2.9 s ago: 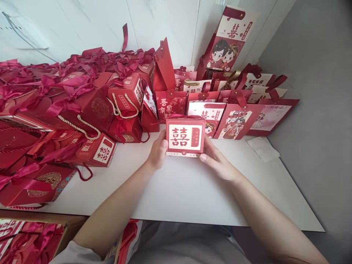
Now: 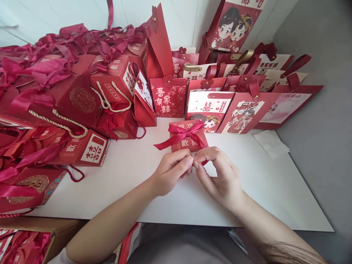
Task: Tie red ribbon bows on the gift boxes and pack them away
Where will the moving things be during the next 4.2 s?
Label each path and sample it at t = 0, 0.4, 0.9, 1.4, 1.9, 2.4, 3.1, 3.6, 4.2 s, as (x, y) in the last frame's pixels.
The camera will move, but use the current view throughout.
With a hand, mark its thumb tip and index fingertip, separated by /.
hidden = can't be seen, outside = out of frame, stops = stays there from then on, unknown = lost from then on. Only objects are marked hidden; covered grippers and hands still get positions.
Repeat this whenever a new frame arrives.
left hand: (191, 159)/(189, 173) (194, 158)/(189, 172) (192, 157)/(187, 173) (193, 163)/(189, 173) (200, 182)/(194, 181) (200, 183)/(193, 183) (201, 188)/(198, 184) (205, 198)/(199, 189) (145, 131)/(150, 132)
right hand: (196, 164)/(197, 165) (196, 163)/(198, 165) (197, 163)/(197, 165) (198, 164)/(198, 164) (200, 174)/(199, 175) (200, 175)/(198, 176) (201, 178)/(201, 183) unknown

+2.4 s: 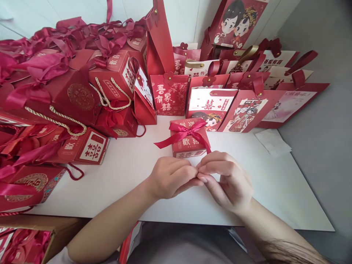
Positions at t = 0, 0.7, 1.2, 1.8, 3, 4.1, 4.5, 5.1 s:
square red gift box with white double-happiness panel and ribbon bow: (189, 139) (189, 139) (189, 139) (189, 139) (184, 132) (189, 138) stops
left hand: (202, 182)/(194, 183) (203, 188)/(199, 184) (207, 199)/(201, 189) (145, 129)/(150, 130) (178, 141)/(162, 111) (182, 137)/(175, 123) stops
right hand: (202, 174)/(200, 175) (203, 178)/(203, 183) unknown

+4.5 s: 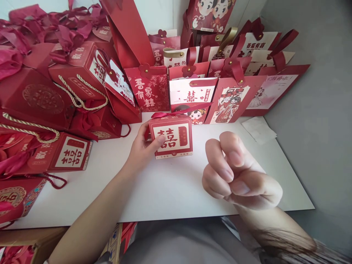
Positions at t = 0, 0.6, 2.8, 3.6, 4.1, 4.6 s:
square red gift box with white double-happiness panel and ribbon bow: (171, 136) (172, 136) (162, 128) (163, 132) (168, 132) (148, 123)
left hand: (163, 136)/(158, 121) (164, 136)/(158, 121) (159, 140)/(158, 118) (137, 133)/(159, 120) (138, 133)/(146, 114) (121, 124)/(149, 117)
right hand: (233, 194)/(243, 167) (232, 197)/(242, 171) (179, 159)/(188, 118) (179, 151)/(185, 117) (177, 150)/(180, 121) (177, 156)/(179, 122)

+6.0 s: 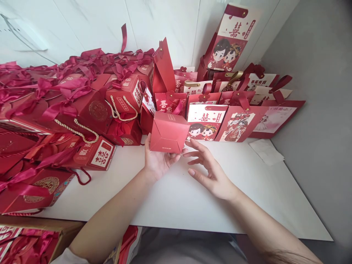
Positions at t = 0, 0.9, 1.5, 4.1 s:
square red gift box with white double-happiness panel and ribbon bow: (169, 133) (181, 145) (180, 140) (171, 135)
left hand: (153, 133)/(178, 136) (164, 145)/(172, 137) (167, 141)/(166, 127) (151, 132)/(170, 129)
right hand: (190, 171)/(192, 141) (196, 163)/(194, 135) (188, 167)/(199, 135) (179, 200)/(171, 203)

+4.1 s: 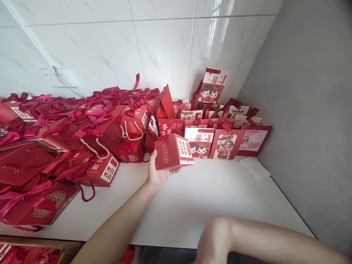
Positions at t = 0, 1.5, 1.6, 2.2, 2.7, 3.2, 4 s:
square red gift box with white double-happiness panel and ribbon bow: (173, 152) (179, 158) (180, 158) (178, 156) (175, 154) (174, 148) (177, 148)
left hand: (157, 149)/(172, 147) (167, 152)/(171, 148) (168, 153)/(173, 149) (168, 153)/(175, 150) (162, 150)/(171, 148) (157, 149)/(177, 147) (161, 149)/(181, 150)
right hand: (181, 212)/(173, 217) (193, 171)/(188, 152) (194, 172)/(193, 151) (188, 180)/(194, 154) (191, 173)/(193, 152) (190, 176)/(193, 153) (191, 182)/(199, 152)

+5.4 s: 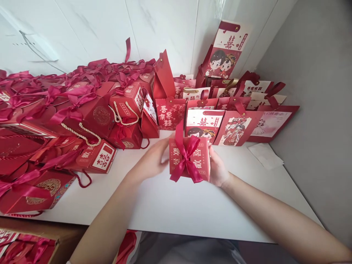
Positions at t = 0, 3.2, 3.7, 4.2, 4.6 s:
right hand: (207, 144)/(188, 147) (187, 172)/(179, 171) (187, 173)/(179, 171) (186, 176)/(179, 174) (185, 177)/(179, 175)

